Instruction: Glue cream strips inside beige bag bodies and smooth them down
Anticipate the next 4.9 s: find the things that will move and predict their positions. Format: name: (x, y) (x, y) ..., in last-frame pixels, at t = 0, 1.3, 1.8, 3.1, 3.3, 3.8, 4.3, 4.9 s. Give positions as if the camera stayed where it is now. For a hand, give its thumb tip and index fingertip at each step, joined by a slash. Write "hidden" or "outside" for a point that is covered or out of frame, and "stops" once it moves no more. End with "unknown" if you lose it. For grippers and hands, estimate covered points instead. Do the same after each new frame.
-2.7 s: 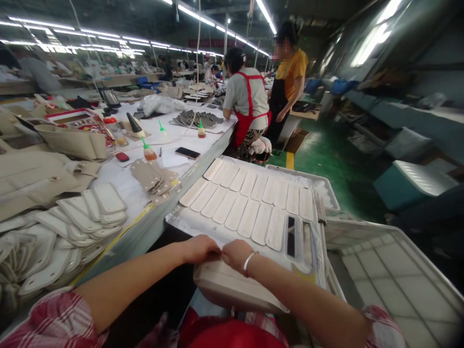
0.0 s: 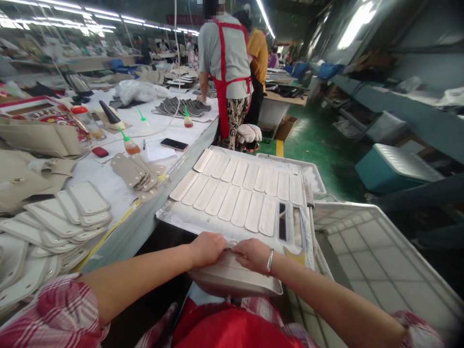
left hand: (223, 250)/(220, 251) (235, 253)/(232, 254) (228, 258)/(231, 260) (220, 258)/(229, 252) (220, 258)/(229, 253) (220, 256)/(224, 257) (225, 253)/(227, 256) (221, 259)/(228, 258)
right hand: (237, 257)/(234, 258) (249, 258)/(241, 260) (244, 259)/(232, 256) (236, 254)/(232, 254) (234, 256)/(232, 256) (235, 260)/(228, 256) (235, 255)/(237, 258) (235, 255)/(234, 259)

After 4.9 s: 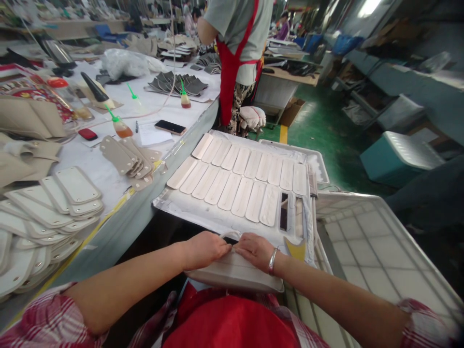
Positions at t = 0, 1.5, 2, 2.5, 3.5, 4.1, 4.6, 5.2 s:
beige bag body: (233, 272) (230, 270) (230, 269) (230, 267) (226, 262) (243, 265) (242, 269) (239, 270)
left hand: (221, 253)/(228, 252) (205, 250)/(216, 246) unknown
right hand: (236, 249)/(234, 253) (221, 248)/(215, 245) (248, 224)/(248, 227) (221, 250)/(223, 247) (201, 249)/(207, 243) (269, 263)/(261, 252) (272, 260)/(265, 255) (262, 259)/(259, 255)

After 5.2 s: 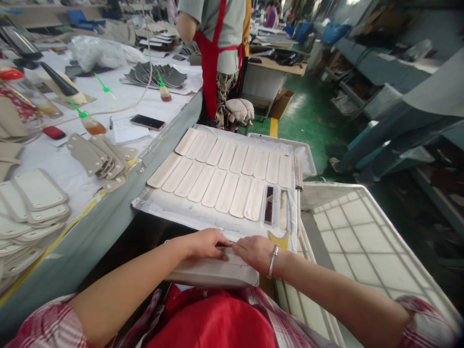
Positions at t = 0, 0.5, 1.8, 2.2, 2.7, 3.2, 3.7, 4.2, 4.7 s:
yellow plastic scraper: (279, 245) (279, 245) (279, 245) (279, 245) (279, 245) (279, 245) (283, 252) (277, 244) (285, 259)
left hand: (227, 262)/(237, 253) (227, 262)/(236, 253) (228, 259)/(239, 254) (230, 265)/(239, 259) (234, 258)/(237, 259) (243, 254)/(242, 257) (246, 258)/(252, 260) (243, 259)/(248, 255) (250, 300)/(250, 249)
right hand: (236, 255)/(235, 251) (238, 254)/(234, 251) (247, 252)/(241, 249) (249, 257)/(241, 254) (250, 266)/(241, 257) (253, 262)/(243, 256) (295, 260)/(288, 262) (281, 265)/(290, 252) (305, 272)/(294, 283)

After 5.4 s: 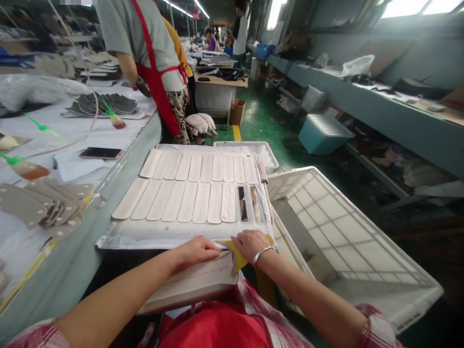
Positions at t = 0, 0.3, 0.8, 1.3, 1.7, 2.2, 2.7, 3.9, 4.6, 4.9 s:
yellow plastic scraper: (241, 251) (238, 253) (237, 253) (230, 254) (224, 251) (267, 267) (265, 255) (265, 280) (248, 277) (242, 278)
left hand: (222, 253)/(223, 262) (218, 256)/(221, 256) (221, 259)/(233, 250) (217, 260)/(223, 258) (206, 267)/(204, 234) (231, 303)/(225, 252) (223, 295)/(217, 258) (235, 285)/(226, 250) (228, 280)/(229, 241) (218, 283)/(228, 245)
right hand: (232, 237)/(240, 245) (229, 236)/(237, 244) (226, 239)/(234, 245) (217, 242)/(226, 246) (210, 234)/(218, 238) (255, 258)/(263, 265) (260, 258)/(250, 249) (259, 283)/(258, 274) (239, 277)/(240, 275) (234, 274)/(238, 277)

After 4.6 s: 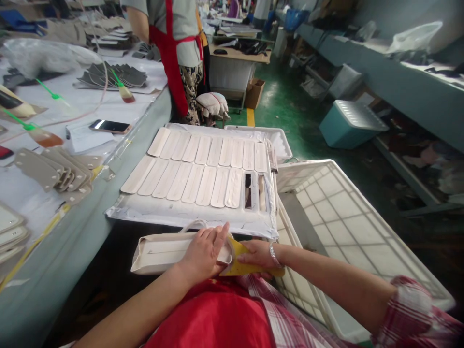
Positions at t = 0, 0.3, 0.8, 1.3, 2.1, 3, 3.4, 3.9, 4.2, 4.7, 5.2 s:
beige bag body: (182, 253) (180, 253) (178, 256) (177, 257) (171, 257) (180, 256) (183, 256) (187, 256) (187, 258) (183, 246) (185, 246)
yellow plastic scraper: (245, 260) (240, 260) (232, 263) (251, 241) (203, 232) (145, 226) (146, 227) (148, 229) (156, 232) (144, 219) (143, 218)
left hand: (225, 260)/(230, 224) (214, 262)/(228, 227) (216, 265)/(219, 226) (215, 275)/(219, 237) (130, 253)/(135, 232) (116, 246)/(145, 237) unknown
right hand: (236, 259)/(237, 257) (231, 255)/(235, 259) (223, 252)/(229, 257) (235, 237)/(237, 233) (192, 232)/(195, 228) (115, 230)/(139, 227) (113, 237)/(136, 233) (114, 242)/(136, 237) (123, 237)/(148, 236) (115, 240)/(137, 233) (116, 242)/(136, 233)

